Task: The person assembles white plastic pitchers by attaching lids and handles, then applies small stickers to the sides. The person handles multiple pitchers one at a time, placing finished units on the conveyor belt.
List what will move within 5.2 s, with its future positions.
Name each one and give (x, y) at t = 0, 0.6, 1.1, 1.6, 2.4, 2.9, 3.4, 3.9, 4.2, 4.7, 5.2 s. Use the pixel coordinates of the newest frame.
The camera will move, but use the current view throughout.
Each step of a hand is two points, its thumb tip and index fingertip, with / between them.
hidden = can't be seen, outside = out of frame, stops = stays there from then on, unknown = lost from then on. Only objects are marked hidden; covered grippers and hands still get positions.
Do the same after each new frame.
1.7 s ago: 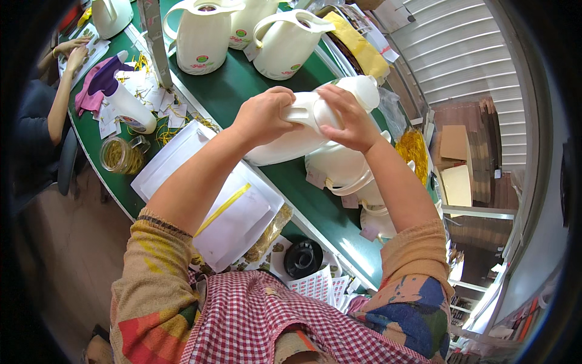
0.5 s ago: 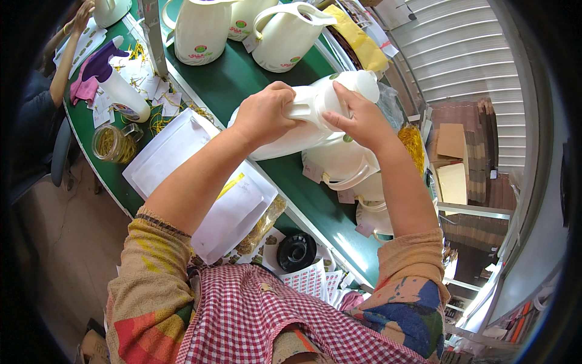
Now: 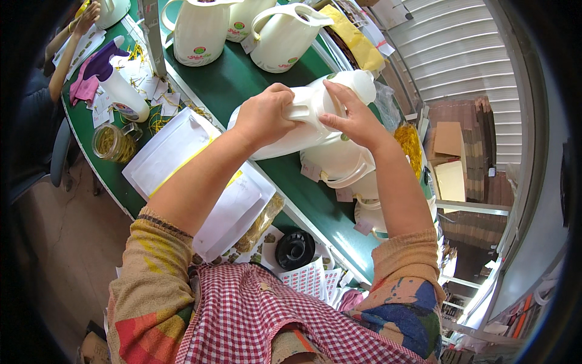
white plastic pitcher with lid: (283, 124) (286, 123) (288, 125) (291, 126) (284, 128) (286, 136) (287, 136) (293, 116) stops
sheet of red and green stickers: (304, 279) (304, 279) (304, 279) (304, 279) (304, 279) (304, 279) (304, 279) (304, 285) (302, 284) (304, 288) (308, 292)
left hand: (297, 123)/(290, 106) (296, 122)/(288, 105) (298, 127)/(286, 114) (296, 129)/(285, 116) (294, 141)/(280, 125) (294, 143)/(278, 131) (277, 124)/(275, 108) (256, 97)/(243, 80) (300, 263)/(313, 247) (305, 271)/(302, 270) (306, 277)/(304, 276)
right hand: (321, 116)/(326, 83) (348, 97)/(350, 91) (354, 94)/(350, 97) (339, 109)/(337, 100) (301, 121)/(327, 97) (299, 125)/(314, 99) (305, 123)/(327, 104) (309, 288)/(310, 286) (298, 287)/(306, 281) (311, 283)/(317, 279) (314, 281)/(314, 279)

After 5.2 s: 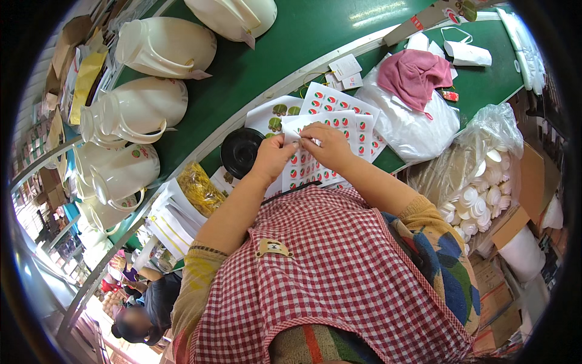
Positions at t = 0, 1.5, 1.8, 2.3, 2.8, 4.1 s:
white plastic pitcher with lid: (233, 16) (264, 25) (265, 24) (261, 20) (261, 20) outside
left hand: (297, 146)/(300, 143) outside outside outside outside outside
right hand: (303, 141)/(303, 137) (321, 24)/(322, 17) (311, 24)/(306, 17) (304, 26)/(298, 19) (303, 28)/(303, 23) (372, 89)/(367, 81)

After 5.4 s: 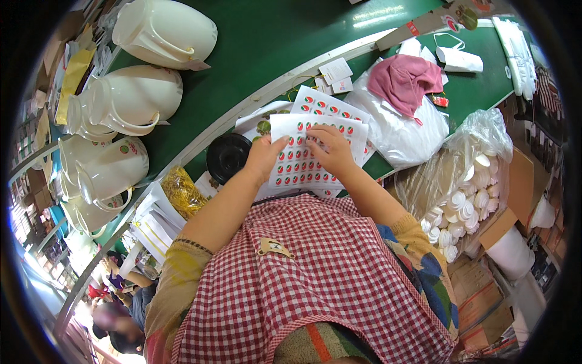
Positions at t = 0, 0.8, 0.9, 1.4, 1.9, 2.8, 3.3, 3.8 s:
white plastic pitcher with lid: (166, 34) (166, 34) (166, 34) (166, 34) (166, 34) (196, 24) (247, 48) (246, 52)
left hand: (288, 141)/(289, 142) (292, 145)/(296, 134) (290, 145)/(294, 133) (285, 139)/(288, 127) (286, 141)/(290, 128) outside (206, 4)/(211, 2) (205, 5)/(210, 3)
right hand: (310, 145)/(310, 135) (308, 138)/(308, 134) (310, 134)/(309, 131) (300, 134)/(300, 127) (300, 132)/(301, 128) (292, 87)/(286, 86) (325, 24)/(323, 19) (299, 40)/(293, 34)

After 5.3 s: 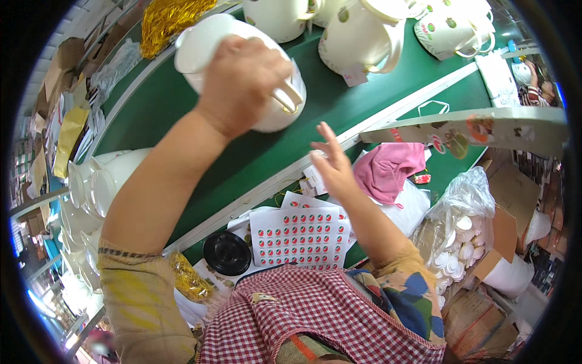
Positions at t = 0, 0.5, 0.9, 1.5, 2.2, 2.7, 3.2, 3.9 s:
white plastic pitcher with lid: (246, 73) (278, 95) (303, 114) stops
left hand: (267, 79)/(278, 77) (335, 102)/(364, 89) (273, 222)/(264, 217) (280, 239)/(278, 237) (282, 234)/(283, 221) (279, 229)/(282, 215) (277, 229)/(280, 216) (278, 226)/(280, 210)
right hand: (309, 156)/(321, 124) (329, 143)/(333, 121) (313, 230)/(310, 221) (300, 242)/(302, 230) (296, 239)/(298, 234) (297, 232)/(296, 226) (295, 233)/(292, 228) (293, 225)/(294, 222)

